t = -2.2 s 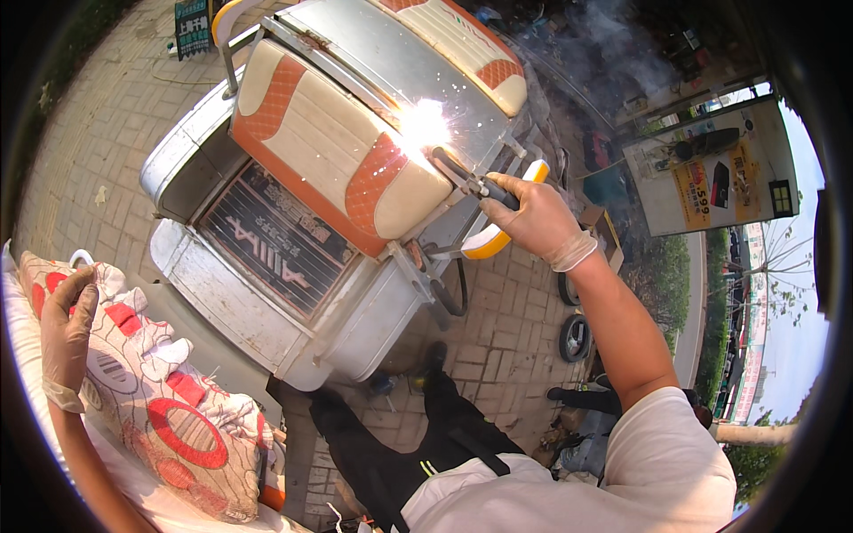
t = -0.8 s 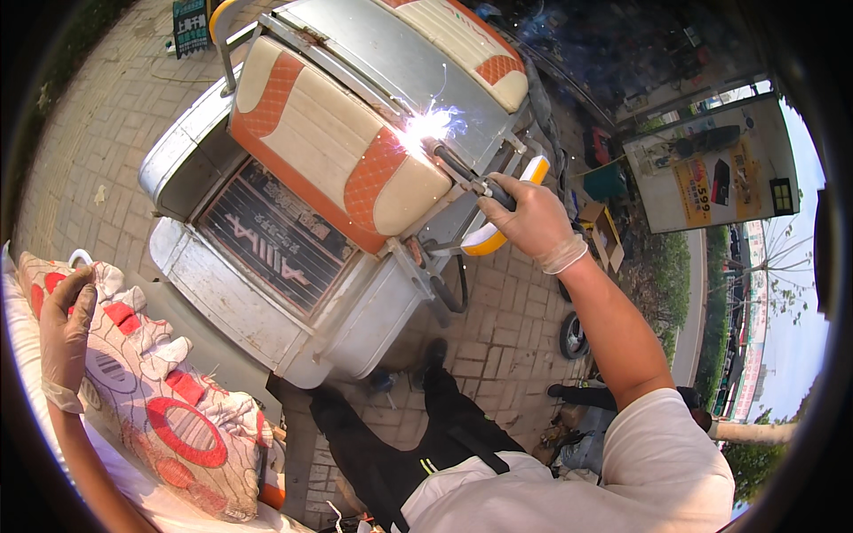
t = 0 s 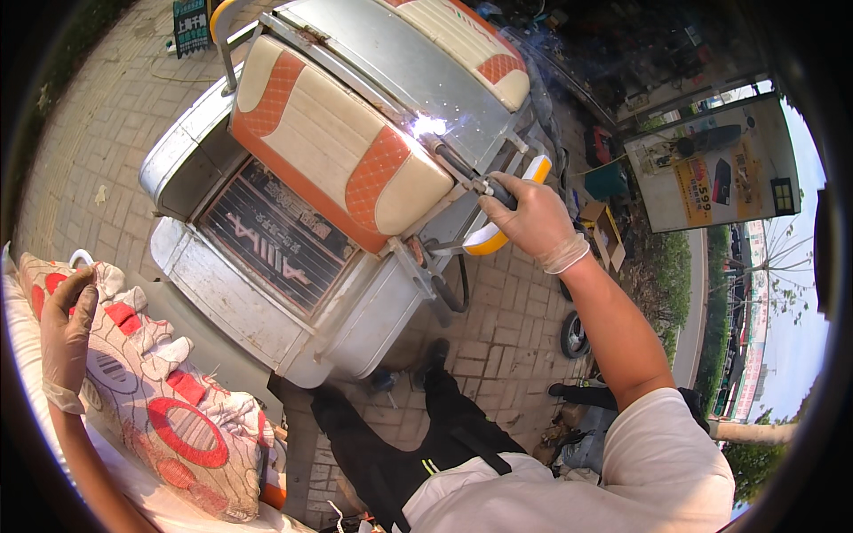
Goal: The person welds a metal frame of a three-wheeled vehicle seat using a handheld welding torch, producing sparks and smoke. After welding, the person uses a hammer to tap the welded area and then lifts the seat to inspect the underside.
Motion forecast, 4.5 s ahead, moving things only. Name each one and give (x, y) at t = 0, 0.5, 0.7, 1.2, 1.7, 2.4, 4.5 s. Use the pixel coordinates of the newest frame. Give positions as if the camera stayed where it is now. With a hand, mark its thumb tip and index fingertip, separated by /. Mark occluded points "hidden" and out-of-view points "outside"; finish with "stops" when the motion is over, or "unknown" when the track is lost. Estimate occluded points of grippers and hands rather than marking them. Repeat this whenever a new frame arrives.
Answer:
left hand: (88, 288)/(89, 274) (95, 289)/(94, 272) (80, 284)/(79, 259) (129, 304)/(124, 279) (154, 297)/(148, 273) (158, 281)/(156, 268) unknown

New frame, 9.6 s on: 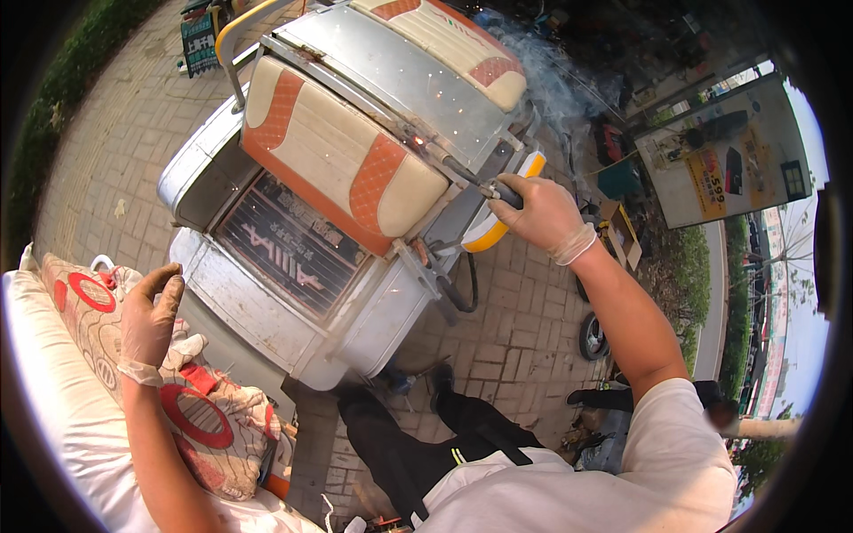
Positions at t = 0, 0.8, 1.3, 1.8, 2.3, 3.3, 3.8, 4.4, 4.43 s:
black handheld welding torch: (485, 188) (475, 181) (480, 181) (469, 178) (478, 184) (474, 185) (470, 180) (475, 186) (476, 185)
right hand: (494, 203)/(499, 184) (485, 196)/(492, 185) (489, 199)/(494, 182) (479, 193)/(487, 178) (487, 201)/(493, 180) (482, 200)/(489, 185) (477, 195)/(488, 182) (483, 203)/(492, 190) (483, 203)/(493, 190)

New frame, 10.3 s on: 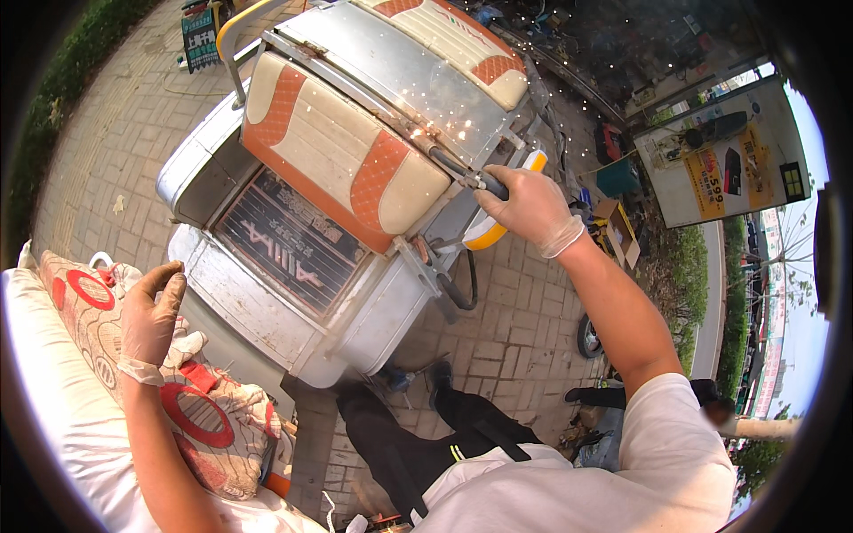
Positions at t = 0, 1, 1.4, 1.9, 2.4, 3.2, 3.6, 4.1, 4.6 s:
black handheld welding torch: (472, 177) (476, 179) (478, 180) (472, 176) (470, 174) (481, 179) (474, 176) (490, 183) (481, 178)

